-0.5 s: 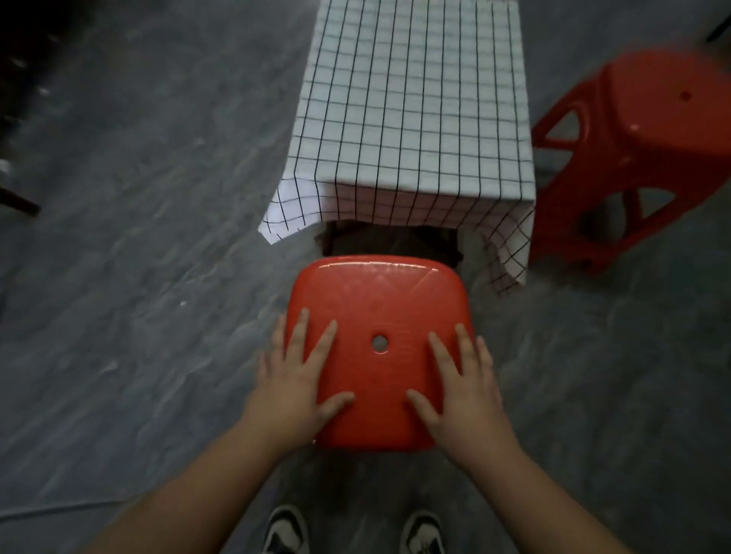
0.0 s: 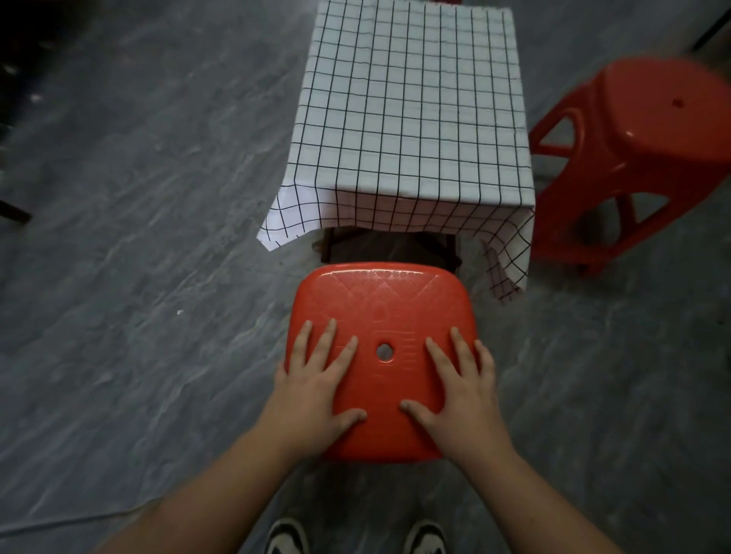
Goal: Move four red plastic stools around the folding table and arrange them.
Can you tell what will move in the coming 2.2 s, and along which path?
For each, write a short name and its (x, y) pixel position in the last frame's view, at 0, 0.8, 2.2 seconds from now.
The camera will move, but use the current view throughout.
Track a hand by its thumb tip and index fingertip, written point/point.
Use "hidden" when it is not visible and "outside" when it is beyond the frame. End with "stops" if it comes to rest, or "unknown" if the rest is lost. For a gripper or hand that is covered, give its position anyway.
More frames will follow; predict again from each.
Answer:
red plastic stool: (384, 361) (394, 388) (394, 388)
left hand: (366, 412)/(353, 332) (370, 439)/(364, 355) (365, 430)/(360, 356)
right hand: (400, 400)/(431, 333) (406, 429)/(444, 363) (412, 427)/(443, 364)

